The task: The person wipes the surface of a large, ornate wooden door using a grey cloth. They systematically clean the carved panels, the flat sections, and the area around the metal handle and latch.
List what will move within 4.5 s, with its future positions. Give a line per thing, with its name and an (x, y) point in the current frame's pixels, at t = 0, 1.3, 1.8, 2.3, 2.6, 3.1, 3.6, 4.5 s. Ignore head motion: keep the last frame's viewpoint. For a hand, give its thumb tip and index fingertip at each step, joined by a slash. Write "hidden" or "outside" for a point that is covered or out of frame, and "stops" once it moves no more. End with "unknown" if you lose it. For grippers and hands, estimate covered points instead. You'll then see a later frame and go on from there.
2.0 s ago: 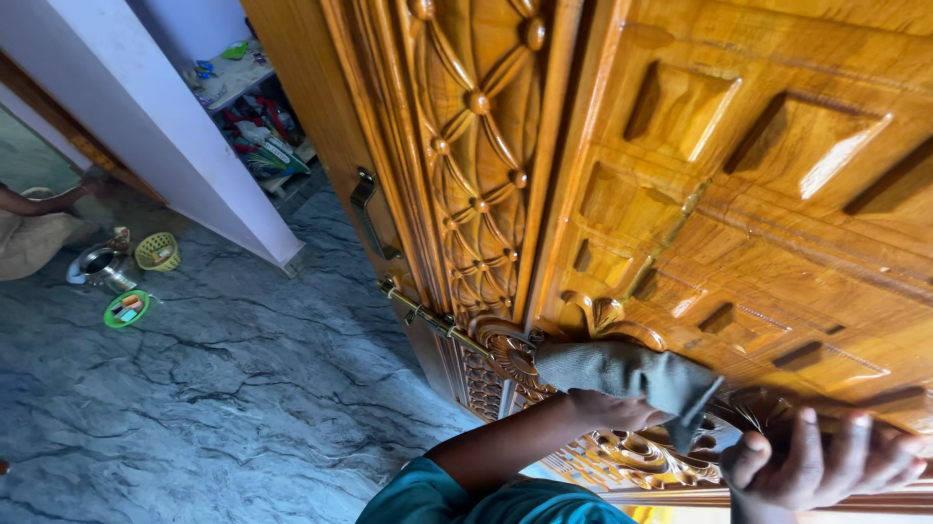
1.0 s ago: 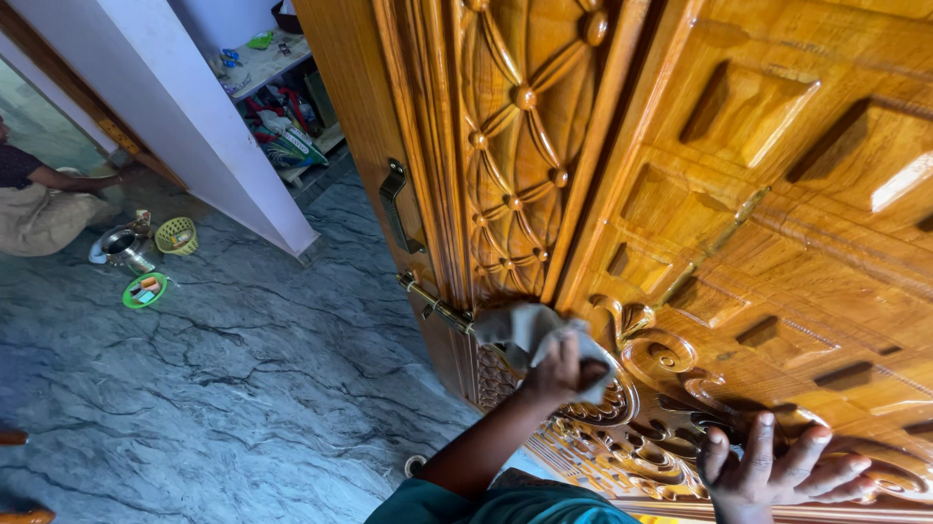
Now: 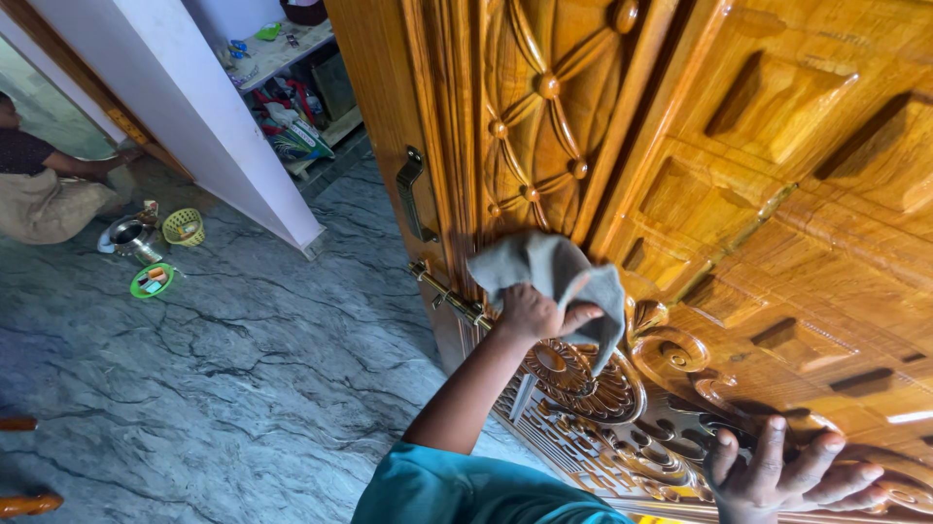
grey cloth: (551, 282) (607, 263) (814, 326) outside outside outside outside outside
left hand: (595, 318)/(587, 261) (692, 326)/(644, 229) outside/(857, 327) outside outside outside outside (840, 472)/(890, 426)
right hand: (727, 436)/(780, 415) (717, 447)/(769, 425) (708, 449)/(755, 435) outside outside outside outside outside

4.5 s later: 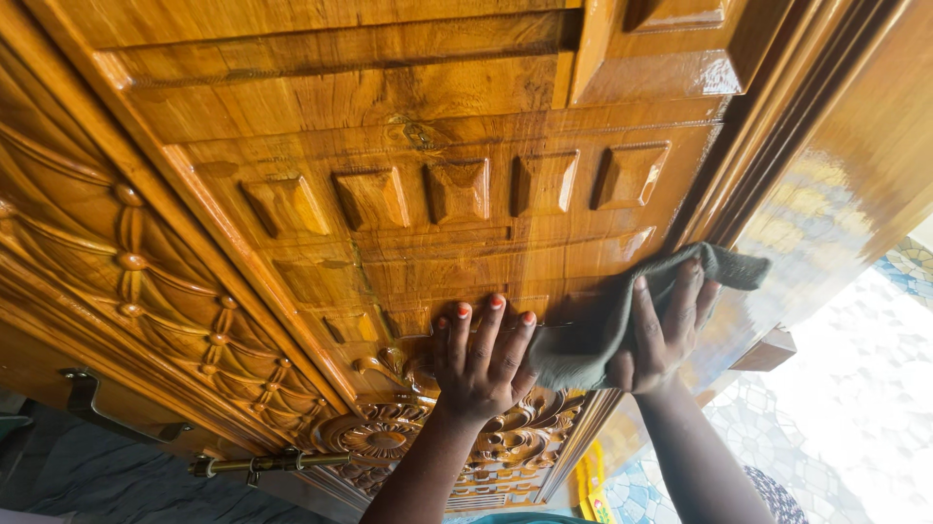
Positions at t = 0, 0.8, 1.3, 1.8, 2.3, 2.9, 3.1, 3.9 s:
grey cloth: (641, 313) (639, 329) (637, 328) (624, 319) (673, 235) (630, 371) (723, 324) (634, 371)
left hand: (535, 361)/(529, 317) (530, 358)/(528, 316) (532, 347)/(524, 316) (527, 355)/(518, 321) (527, 352)/(520, 316) (544, 346)/(531, 312) stops
right hand: (630, 329)/(649, 275) (636, 335)/(643, 322) (642, 316)/(670, 296) (575, 332)/(641, 275) (650, 220)/(689, 163) (638, 344)/(651, 333) (739, 284)/(765, 273) (622, 358)/(662, 333)

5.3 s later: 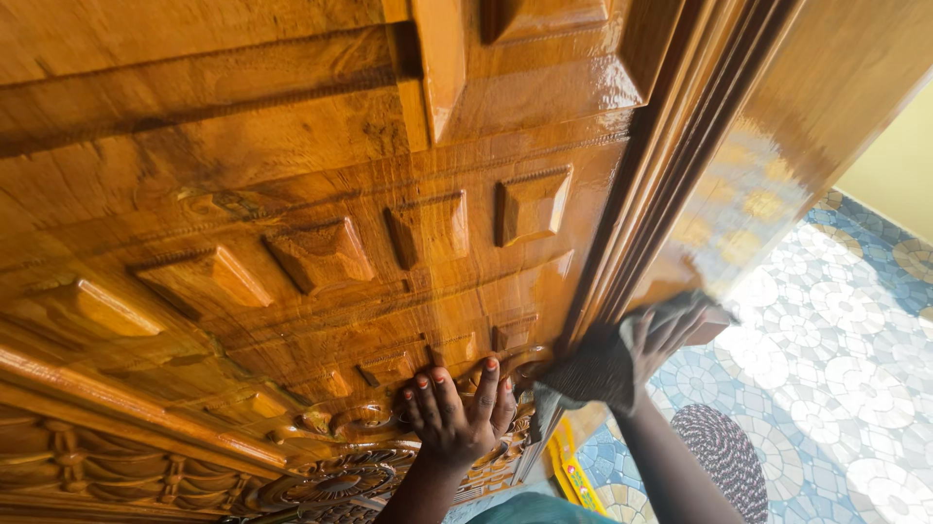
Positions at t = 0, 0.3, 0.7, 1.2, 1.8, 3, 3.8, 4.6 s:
grey cloth: (624, 354) (572, 422) (583, 389) (579, 310) (451, 429) (445, 438) (542, 409) (431, 445)
left hand: (508, 386)/(491, 357) (508, 387)/(492, 359) (498, 404)/(489, 371) (439, 443)/(431, 412) (374, 468)/(354, 436) (361, 512)/(318, 468) (369, 495)/(333, 443) (361, 496)/(332, 457)
right hand: (602, 336)/(646, 320) (555, 416)/(574, 385) (569, 377)/(597, 347) (523, 331)/(592, 257) (428, 445)/(435, 414) (438, 444)/(426, 428) (514, 393)/(541, 370) (411, 451)/(403, 437)

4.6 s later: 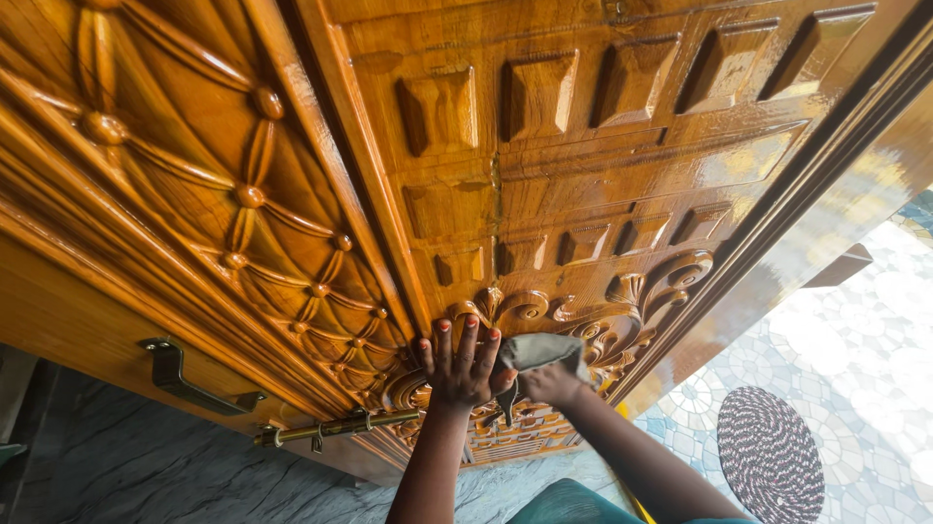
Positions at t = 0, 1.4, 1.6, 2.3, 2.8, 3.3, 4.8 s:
grey cloth: (536, 361) (686, 330) (748, 268) (681, 321) (708, 312) (926, 193) (740, 285)
left hand: (511, 371)/(494, 329) (587, 345)/(584, 325) (585, 346)/(584, 327) (586, 339)/(583, 320) (582, 341)/(579, 323) (585, 348)/(581, 329) (588, 347)/(583, 329)
right hand: (517, 365)/(511, 351) (661, 330)/(715, 311) (737, 256)/(768, 239) (648, 325)/(681, 309) (697, 314)/(711, 297) (847, 197)/outside (686, 305)/(726, 266)

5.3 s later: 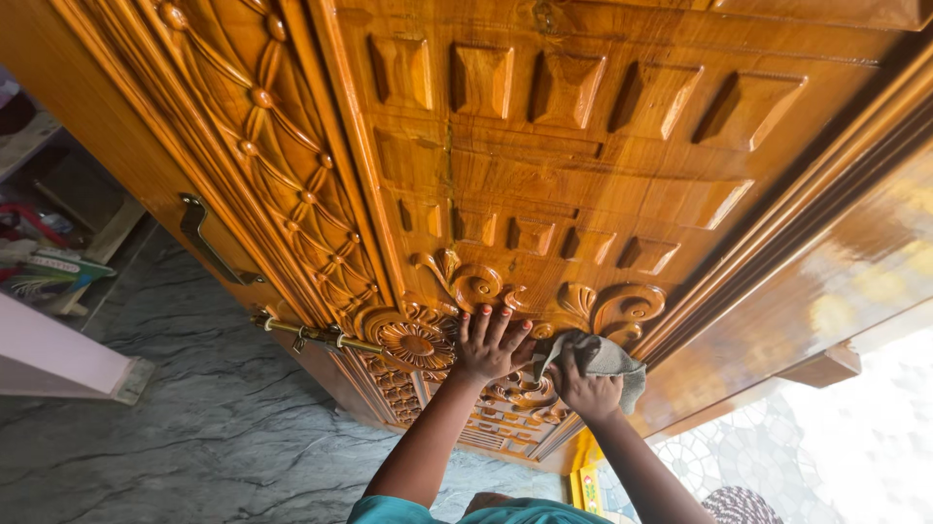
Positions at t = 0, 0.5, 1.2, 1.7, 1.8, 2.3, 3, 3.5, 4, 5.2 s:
grey cloth: (595, 367) (586, 347) (500, 342) (512, 362) (512, 355) (430, 291) (436, 323) (449, 323) (459, 336) (537, 333)
left hand: (533, 351)/(528, 322) (503, 345)/(514, 323) (412, 310)/(387, 287) (400, 305)/(380, 280) (399, 304)/(374, 281) (382, 314)/(356, 299) (368, 333)/(334, 296) (394, 323)/(376, 284) (402, 323)/(371, 286) (414, 317)/(369, 287)
right hand: (551, 364)/(566, 340) (564, 356)/(559, 327) (479, 359)/(461, 336) (500, 384)/(489, 356) (499, 377)/(488, 348) (413, 305)/(410, 265) (413, 330)/(402, 302) (428, 328)/(417, 297) (451, 326)/(451, 309) (526, 322)/(526, 315)

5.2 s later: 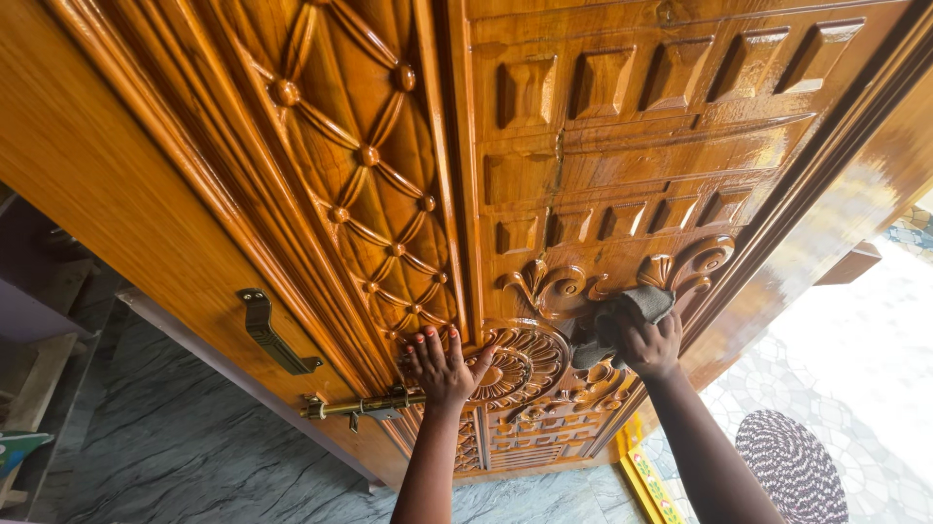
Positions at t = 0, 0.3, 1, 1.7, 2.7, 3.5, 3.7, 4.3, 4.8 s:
grey cloth: (624, 323) (631, 321) (677, 324) (682, 311) (758, 257) (668, 364) (666, 367) (661, 301) (650, 352)
left hand: (493, 350)/(452, 331) (496, 351)/(473, 341) (550, 340)/(547, 316) stops
right hand: (606, 318)/(609, 310) (617, 310)/(617, 313) (671, 296)/(689, 294) (651, 309)/(687, 282) (713, 239)/(788, 209) (641, 364)/(654, 340) (642, 375)/(657, 348) (622, 315)/(662, 281) (606, 362)/(633, 330)

